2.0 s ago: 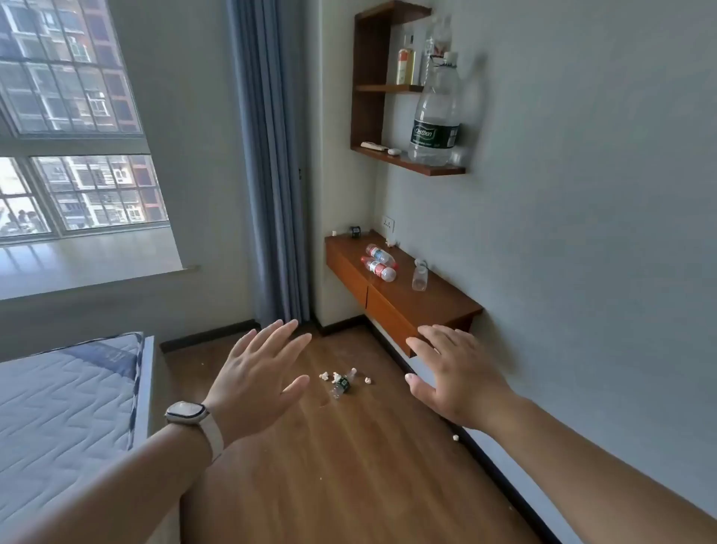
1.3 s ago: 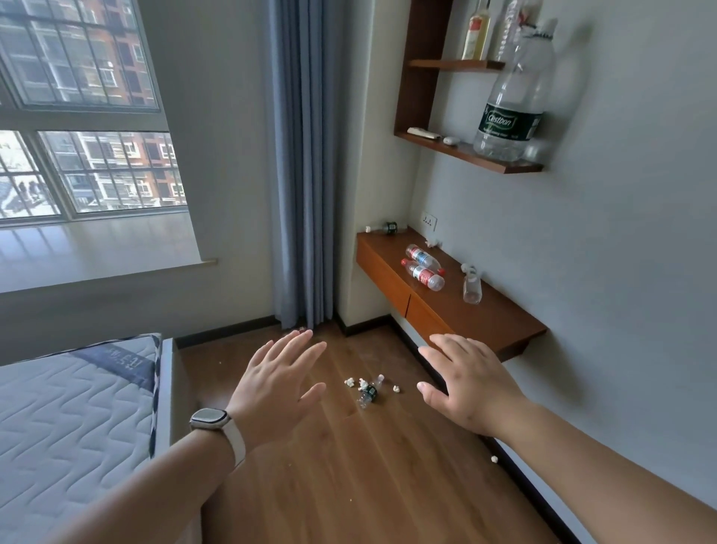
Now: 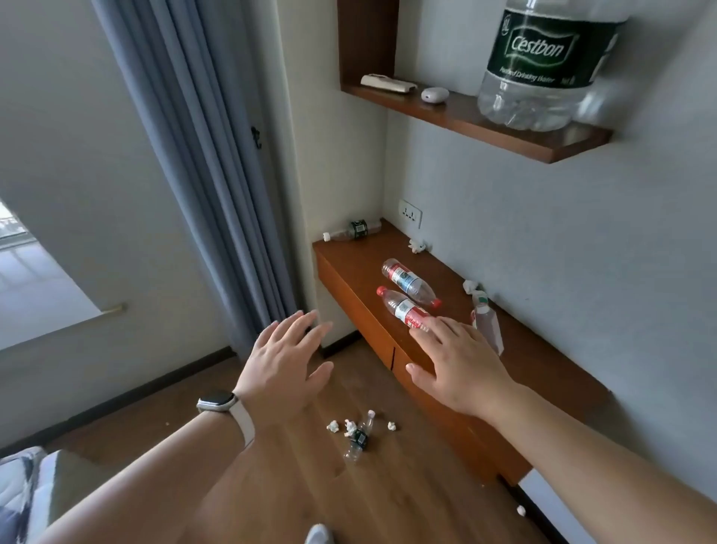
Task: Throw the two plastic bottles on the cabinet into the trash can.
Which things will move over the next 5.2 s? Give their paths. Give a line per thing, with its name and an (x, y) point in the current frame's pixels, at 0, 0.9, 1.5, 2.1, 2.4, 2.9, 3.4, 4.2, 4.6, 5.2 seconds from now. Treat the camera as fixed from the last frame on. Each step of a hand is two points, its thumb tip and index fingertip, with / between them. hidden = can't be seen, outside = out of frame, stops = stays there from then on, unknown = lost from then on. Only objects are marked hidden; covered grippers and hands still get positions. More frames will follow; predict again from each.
red-label plastic water bottle: (404, 310) (404, 310) (404, 310) (409, 314) (413, 313) (405, 310) (385, 295) (438, 349) outside outside
square white-capped plastic bottle: (486, 324) (486, 324) (486, 324) (484, 329) (480, 335) (470, 330) (452, 319) (501, 440) outside hidden
left hand: (332, 363)/(327, 322) (373, 294)/(377, 277) (414, 308)/(401, 304) (420, 305)/(404, 318) (424, 308)/(413, 317) (412, 314)/(400, 310) (386, 301)/(382, 293) (429, 361)/(439, 347) outside/(559, 535) outside
right hand: (409, 361)/(412, 329) (424, 302)/(438, 287) (460, 315)/(472, 303) (468, 334)/(499, 327) (466, 344)/(488, 339) (451, 338)/(475, 331) (422, 320)/(450, 316) (445, 419)/(493, 446) outside unknown

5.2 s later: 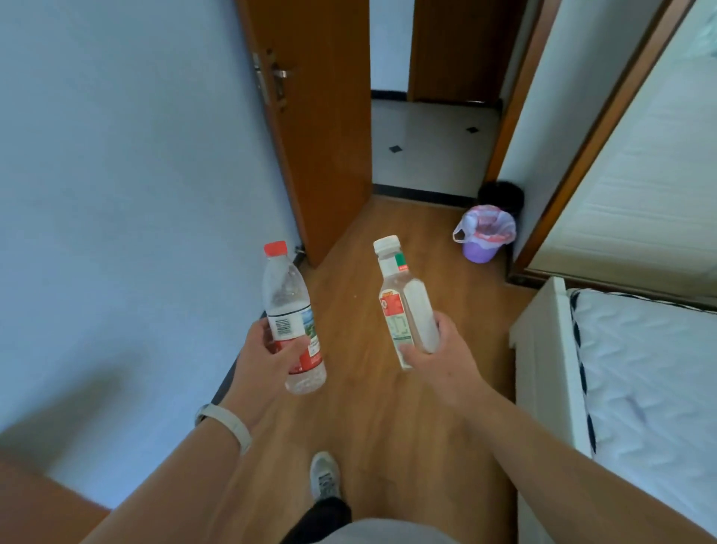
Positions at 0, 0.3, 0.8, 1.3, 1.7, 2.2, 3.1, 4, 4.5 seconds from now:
red-label plastic water bottle: (291, 320) (332, 280) (345, 208) (372, 181) (419, 136) (428, 122) (449, 107) (497, 117) (491, 195)
square white-capped plastic bottle: (406, 305) (432, 273) (421, 206) (443, 176) (484, 136) (483, 125) (491, 112) (527, 123) (506, 204)
left hand: (305, 338)/(285, 320) (342, 296)/(327, 278) (351, 218)/(342, 209) (378, 187)/(370, 181) (424, 142)/(417, 137) (432, 125)/(428, 122) (449, 110)/(449, 108) (496, 118)/(497, 118) (490, 196)/(492, 196)
right hand: (398, 342)/(422, 314) (420, 304)/(449, 284) (409, 230)/(438, 219) (431, 195)/(457, 188) (471, 152)/(491, 147) (472, 135)/(491, 137) (479, 119)/(490, 124) (517, 123)/(522, 130) (494, 202)/(507, 210)

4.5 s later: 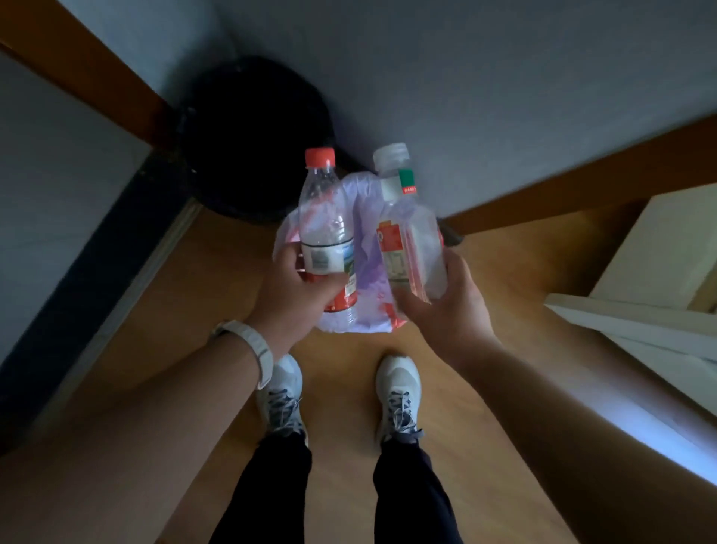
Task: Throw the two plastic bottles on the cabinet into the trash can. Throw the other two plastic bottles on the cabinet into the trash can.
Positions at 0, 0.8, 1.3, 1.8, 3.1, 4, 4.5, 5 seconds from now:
red-label plastic water bottle: (327, 247) (349, 258) (349, 258) hidden hidden hidden hidden hidden
square white-capped plastic bottle: (408, 233) (393, 267) (393, 267) hidden hidden hidden hidden hidden
left hand: (353, 277)/(331, 249) (333, 282)/(331, 241) unknown
right hand: (394, 285)/(434, 244) (393, 277)/(412, 237) unknown

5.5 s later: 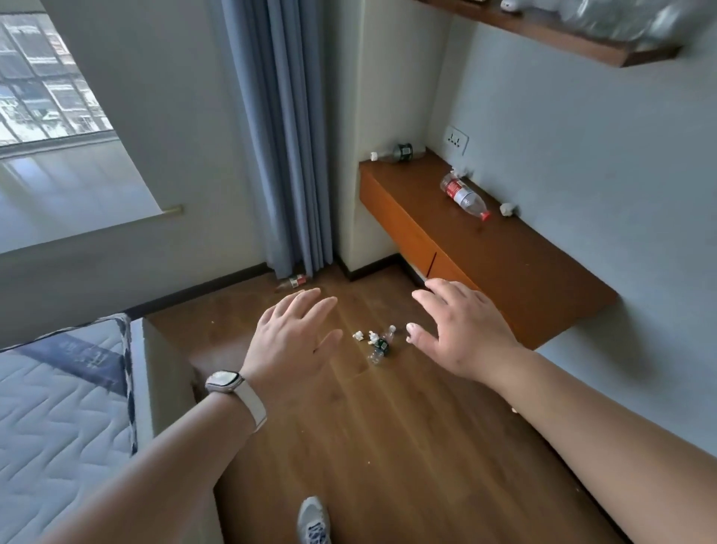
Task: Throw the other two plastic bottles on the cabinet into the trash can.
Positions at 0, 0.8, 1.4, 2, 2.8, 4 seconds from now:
left hand: (336, 331)/(330, 300) (320, 247)/(319, 229) (390, 169)/(389, 157) (409, 152)/(411, 141) (406, 141)/(407, 136) (403, 161)/(398, 154)
right hand: (413, 324)/(419, 295) (382, 246)/(390, 232) (433, 174)/(438, 169) (445, 165)/(454, 163) (436, 162)/(449, 160) (448, 194)/(464, 189)

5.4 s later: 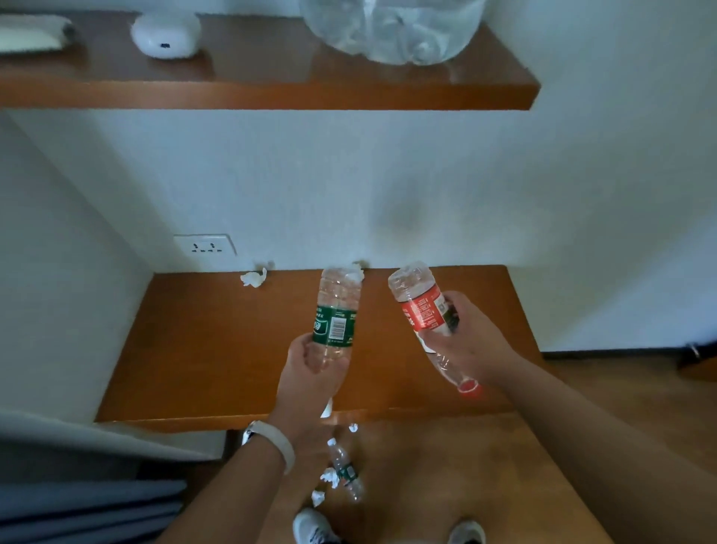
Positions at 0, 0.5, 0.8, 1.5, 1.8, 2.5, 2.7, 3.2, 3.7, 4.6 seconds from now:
red-label plastic water bottle: (431, 322) (672, 365) outside outside outside outside outside outside outside outside
green-label plastic water bottle: (334, 331) (569, 324) (696, 333) outside outside outside outside outside outside outside
left hand: (349, 359)/(322, 335) (607, 354)/(569, 322) outside/(702, 326) outside outside outside outside outside outside outside
right hand: (414, 331)/(429, 300) (687, 372)/(704, 343) outside outside outside outside outside outside outside outside

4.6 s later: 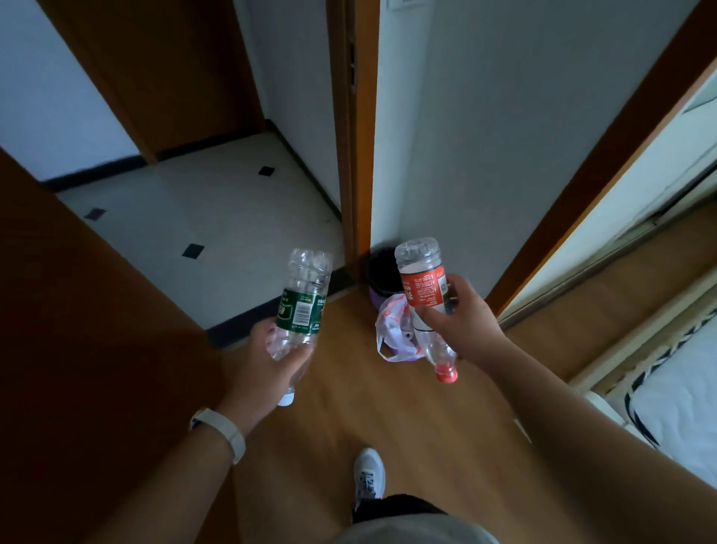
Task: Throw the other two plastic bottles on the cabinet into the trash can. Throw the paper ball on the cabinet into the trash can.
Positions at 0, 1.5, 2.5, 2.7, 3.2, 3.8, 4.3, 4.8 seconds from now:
red-label plastic water bottle: (427, 303) (439, 269) (424, 326) (424, 326) (424, 326) (424, 326) (424, 326) hidden
green-label plastic water bottle: (298, 317) (414, 255) (408, 318) (408, 318) (408, 318) (408, 318) (408, 318) hidden
left hand: (315, 344)/(291, 322) (415, 254)/(409, 243) (405, 303)/(411, 294) (408, 283)/(413, 277) (408, 228)/(414, 223) (456, 193)/(473, 186) (579, 300)/(612, 289) outside
right hand: (414, 306)/(435, 278) (429, 255)/(444, 257) (428, 308)/(438, 304) (433, 292)/(445, 289) (434, 250)/(451, 246) (483, 211)/(512, 212) (638, 357)/(685, 359) outside

